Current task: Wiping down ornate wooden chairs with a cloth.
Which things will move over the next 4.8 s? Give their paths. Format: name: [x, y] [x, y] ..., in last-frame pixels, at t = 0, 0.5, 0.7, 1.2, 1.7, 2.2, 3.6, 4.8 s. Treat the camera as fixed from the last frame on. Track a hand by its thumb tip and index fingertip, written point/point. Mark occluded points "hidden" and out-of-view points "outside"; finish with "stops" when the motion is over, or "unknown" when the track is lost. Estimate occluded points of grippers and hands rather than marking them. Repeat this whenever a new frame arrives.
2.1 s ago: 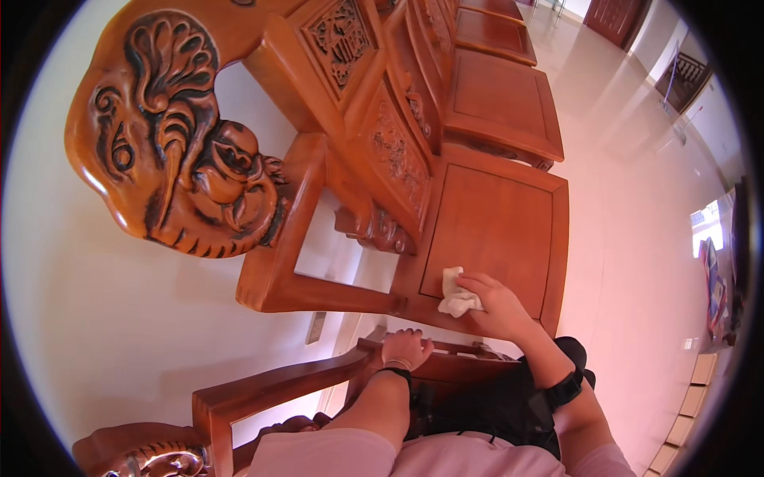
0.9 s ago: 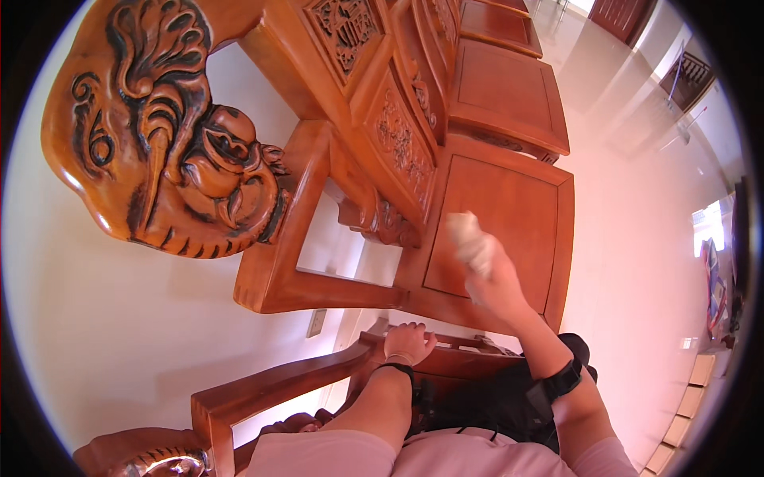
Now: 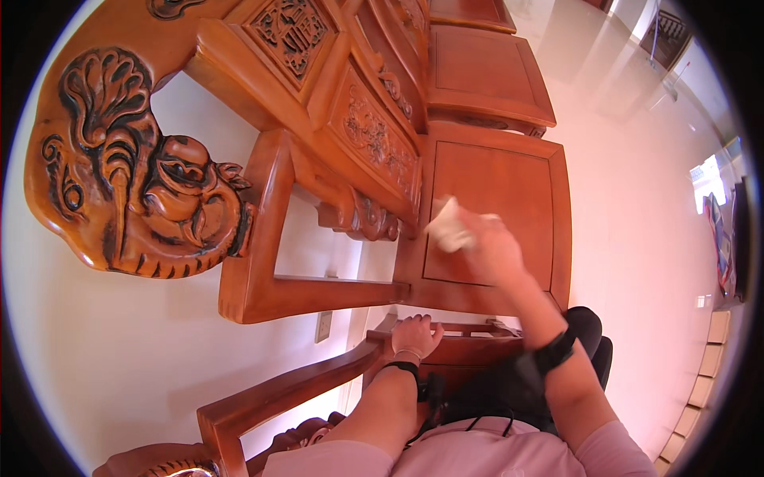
cream cloth with pink trim: [451, 227] [394, 261] [427, 260] [454, 142] [409, 118] [415, 119] [376, 64] [388, 43]
right hand: [470, 248]/[460, 220] [414, 285]/[391, 255] [437, 276]/[431, 252] [455, 149]/[448, 132] [421, 134]/[407, 113] [420, 130]/[412, 117] [391, 76]/[378, 40] [394, 69]/[383, 30]

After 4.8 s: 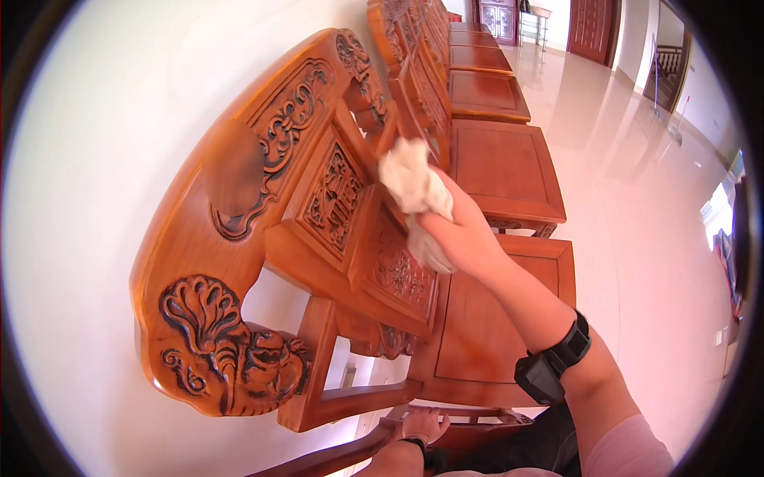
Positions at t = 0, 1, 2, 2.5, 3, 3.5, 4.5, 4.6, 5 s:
cream cloth with pink trim: [415, 191] [220, 133] [369, 395] [353, 402] [427, 372] [383, 348] [409, 371] [431, 374] [398, 360]
right hand: [419, 220]/[412, 174] [269, 150]/[223, 114] [404, 408]/[367, 399] [391, 431]/[344, 417] [444, 387]/[425, 361] [394, 369]/[358, 349] [433, 385]/[404, 367] [444, 386]/[420, 367] [413, 380]/[384, 361]

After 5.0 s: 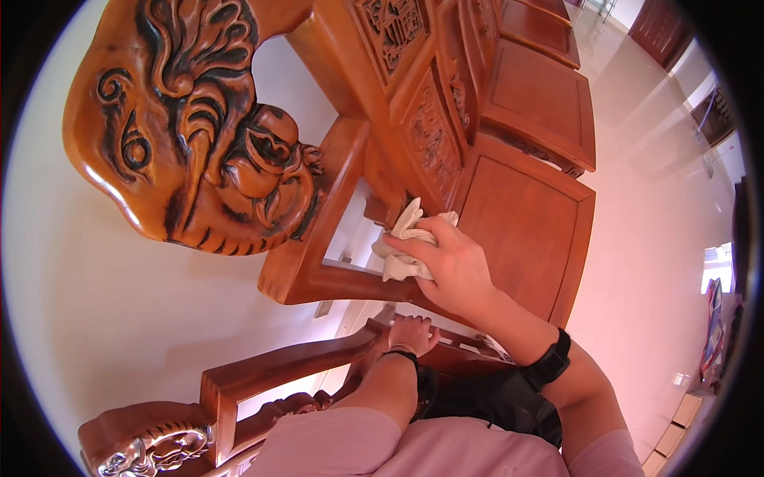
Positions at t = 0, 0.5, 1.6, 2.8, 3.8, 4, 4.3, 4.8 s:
cream cloth with pink trim: [409, 244] [440, 268] [444, 267] [477, 242] [466, 235] [464, 251] [484, 291] [528, 312]
left hand: [436, 329]/[425, 327] [433, 329]/[423, 327] [435, 333]/[426, 325] [430, 332]/[419, 329] [425, 333]/[415, 329] [423, 331]/[414, 326] [422, 325]/[413, 322] [417, 319]/[407, 319]
right hand: [420, 273]/[393, 241] [451, 286]/[444, 254] [431, 278]/[420, 255] [471, 254]/[462, 233] [450, 261]/[442, 239] [447, 279]/[435, 254] [472, 325]/[453, 308] [540, 314]/[530, 293]

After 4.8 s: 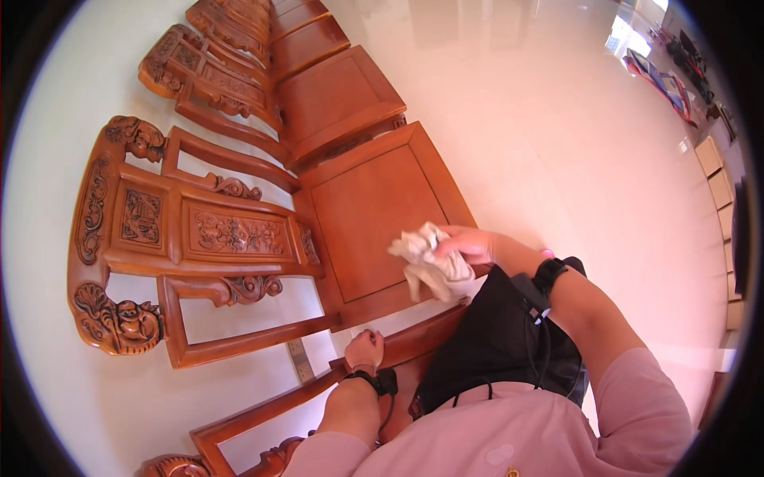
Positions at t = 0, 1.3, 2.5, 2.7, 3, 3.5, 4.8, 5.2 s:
cream cloth with pink trim: [430, 260] [402, 238] [373, 159] [375, 158] [400, 165] [427, 238] [343, 249] [333, 218]
left hand: [378, 332]/[374, 338] [433, 241]/[424, 217] [398, 156]/[394, 137] [401, 153]/[392, 137] [430, 167]/[421, 150] [459, 257]/[456, 230] [365, 259]/[356, 236] [353, 221]/[344, 201]
right hand: [436, 254]/[421, 245] [586, 242]/[565, 239] [577, 244]/[554, 247] [575, 243]/[553, 245] [579, 242]/[558, 244] [575, 242]/[555, 244] stops

